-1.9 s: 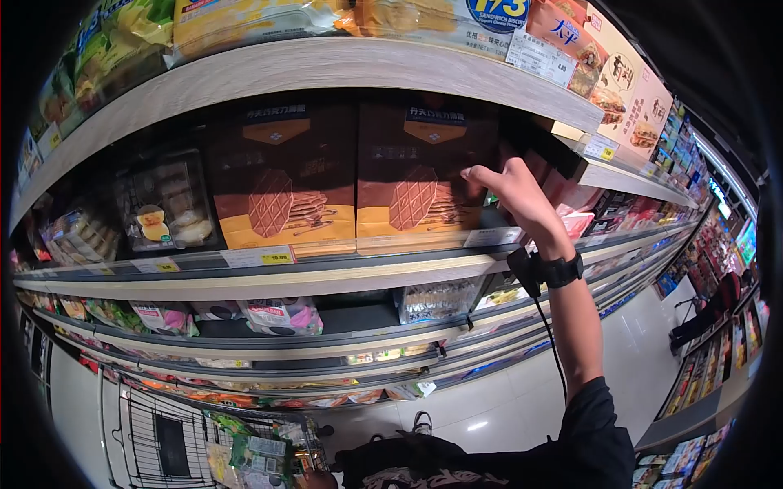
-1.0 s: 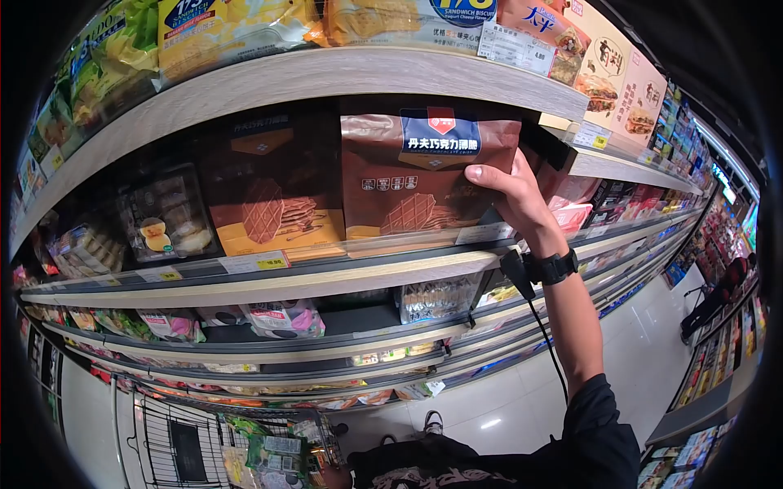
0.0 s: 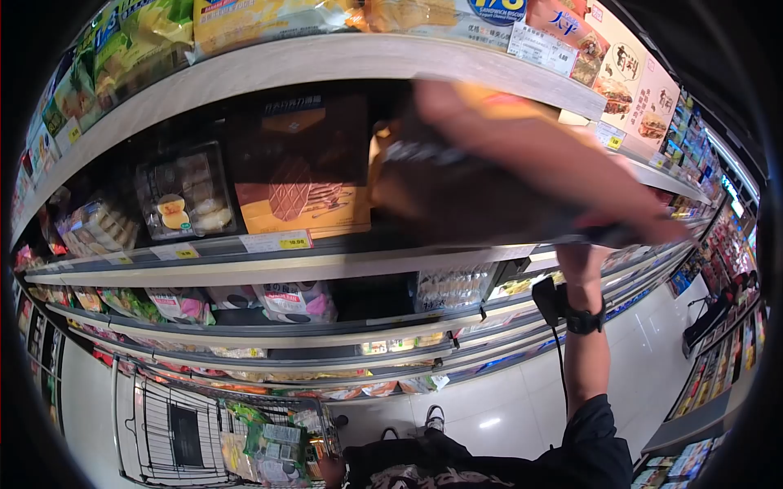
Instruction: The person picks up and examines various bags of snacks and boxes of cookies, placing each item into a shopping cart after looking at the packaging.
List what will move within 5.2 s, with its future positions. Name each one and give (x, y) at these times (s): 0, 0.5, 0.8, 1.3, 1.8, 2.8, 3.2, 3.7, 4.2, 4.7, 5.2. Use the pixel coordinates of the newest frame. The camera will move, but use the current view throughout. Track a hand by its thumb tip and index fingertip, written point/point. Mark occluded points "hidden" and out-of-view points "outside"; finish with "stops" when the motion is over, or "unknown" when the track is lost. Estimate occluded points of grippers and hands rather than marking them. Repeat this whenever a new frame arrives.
brown chocolate waffle bag: (508, 171) (440, 330) (418, 385) (434, 386) (446, 388) (444, 395) (422, 388) (391, 387) (391, 396) (372, 407) (267, 437)
left hand: (337, 454)/(327, 448) (344, 407)/(346, 399) (379, 412)/(381, 392) (384, 404)/(390, 388) (390, 405)/(396, 390) (381, 395)/(391, 394) (355, 416)/(369, 413) (353, 410)/(367, 405) (368, 392)/(380, 389) (363, 406)/(371, 400) (273, 441)/(281, 437)
right hand: (556, 230)/(572, 191) (468, 346)/(478, 305) (429, 388)/(441, 364) (434, 413)/(441, 388) (442, 413)/(449, 389) (425, 444)/(436, 388) (409, 457)/(394, 418) (405, 443)/(406, 396) unknown

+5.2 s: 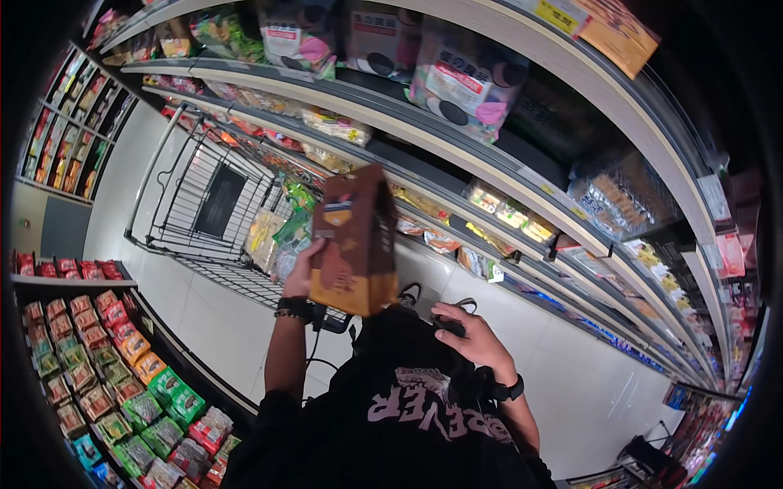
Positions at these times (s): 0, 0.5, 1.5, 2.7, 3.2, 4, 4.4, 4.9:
brown chocolate waffle bag: (354, 242) (258, 212) (316, 225) stops
green Franzzi matcha cookie box: (645, 251) (645, 251) (645, 251) (658, 257) (659, 260) (642, 326) (616, 340) (612, 345)
wire shopping cart: (251, 220) (251, 220) (303, 249) (316, 251) stops
left hand: (320, 242)/(331, 241) (273, 233)/(280, 231) (415, 303)/(394, 281) (668, 276)/(682, 251) (665, 269)/(679, 243) (648, 333)/(670, 314) (616, 327)/(632, 291) (598, 339)/(599, 307)
right hand: (439, 335)/(440, 305) (453, 337)/(454, 310) (559, 377)/(562, 357) (589, 380)/(591, 362) (594, 377)/(596, 361) (634, 356)/(654, 338) (620, 353)/(627, 335) (621, 347)/(624, 331)

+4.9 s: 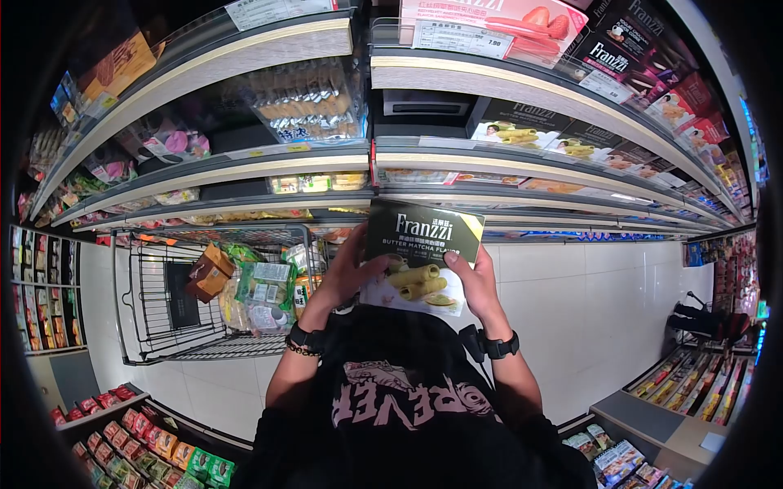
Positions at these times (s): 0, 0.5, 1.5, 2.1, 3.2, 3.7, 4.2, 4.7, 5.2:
green Franzzi matcha cookie box: (421, 259) (415, 251) (391, 255) (393, 246) (245, 294) (239, 305) stops
wire shopping cart: (218, 293) (218, 293) (218, 293) (218, 293) (218, 293) (226, 288) (225, 289) (242, 286) (246, 283)
left hand: (388, 260)/(380, 222) (395, 264)/(374, 216) (344, 280)/(358, 235) (347, 254)/(363, 225) (217, 307)/(226, 297) (316, 306)/(312, 291) (323, 306)/(312, 299) (353, 316)/(338, 305) (374, 312)/(355, 304)
right hand: (447, 255)/(448, 231) (415, 273)/(425, 229) (412, 278)/(437, 222) (430, 267)/(451, 223) (357, 280)/(344, 245) (356, 287)/(351, 260) (477, 279)/(471, 253) (648, 184)/(659, 151) (659, 81)/(678, 42)

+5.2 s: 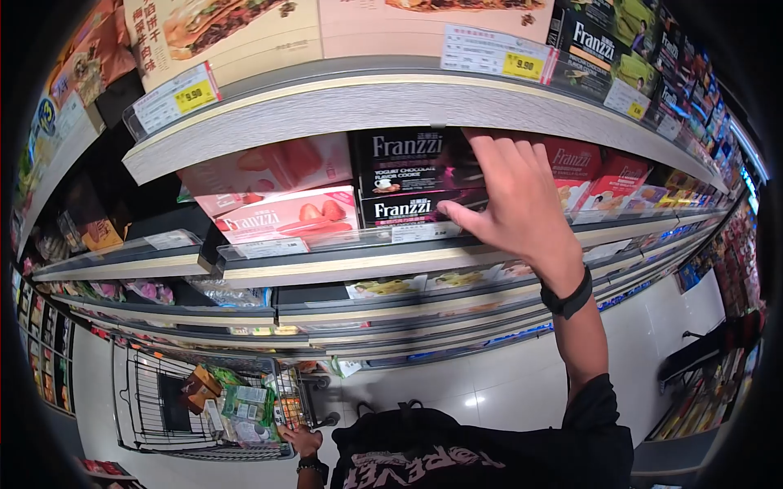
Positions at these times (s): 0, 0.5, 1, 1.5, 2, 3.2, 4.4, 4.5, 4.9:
black and pink Franzzi cookie box: (428, 159) (434, 160) (440, 164) (440, 228) (378, 374) (378, 371) (374, 373) (374, 373) (381, 376)
left hand: (318, 433)/(303, 426) (325, 432)/(312, 426) (328, 433)/(316, 426) (321, 429)/(315, 422) (356, 397)/(343, 360) (318, 370)/(335, 366) (295, 376)/(313, 360) (295, 377)/(314, 361) (325, 393)/(328, 379)
right hand: (457, 206)/(470, 136) (448, 197)/(464, 133) (458, 188)/(464, 139) (476, 242)/(464, 229) (393, 380)/(379, 365) (403, 372)/(414, 341) (396, 394)/(409, 346) (395, 394)/(408, 347) (389, 390)/(401, 343)

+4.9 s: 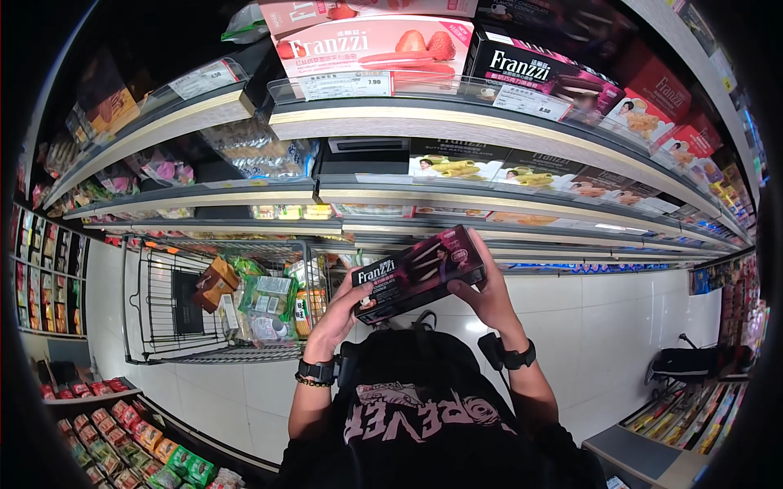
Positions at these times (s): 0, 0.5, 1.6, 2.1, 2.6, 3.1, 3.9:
black and pink Franzzi cookie box: (417, 275) (400, 286) (357, 266) (255, 293) (214, 294) (295, 310) (295, 310)
wire shopping cart: (223, 300) (223, 300) (223, 300) (223, 300) (223, 300) (236, 299) (276, 298)
left hand: (367, 284)/(370, 268) (372, 310)/(362, 278) (401, 325)/(385, 273) (294, 315)/(271, 297) (233, 321)/(229, 310) (326, 318)/(320, 310) (357, 325)/(347, 325)
right hand: (446, 286)/(467, 233) (442, 288)/(456, 236) (396, 295)/(403, 257) (342, 319)/(329, 300) (371, 294)/(364, 278) (456, 289)/(449, 269) (691, 196)/(700, 179)

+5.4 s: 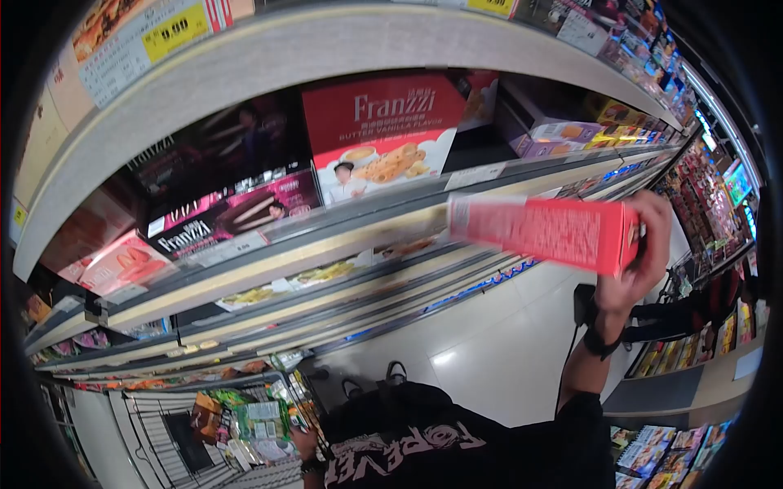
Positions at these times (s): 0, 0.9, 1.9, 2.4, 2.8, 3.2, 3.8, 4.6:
red Franzzi vanilla cookie box: (544, 232) (339, 363) (311, 377) (297, 367) (284, 381) (289, 383) (295, 392) (247, 434)
left hand: (310, 427)/(298, 425) (317, 377)/(318, 359) (282, 371)/(293, 359) (265, 396)/(295, 374) (273, 402)/(277, 378) (267, 400)/(277, 378) (269, 384)/(290, 377) (232, 444)/(244, 438)
right hand: (602, 237)/(618, 203) (361, 356)/(360, 332) (331, 422)/(321, 363) (315, 421)/(284, 386) (313, 405)/(294, 366) (315, 404)/(311, 356) (308, 437)/(276, 392) (294, 438)/(267, 419)

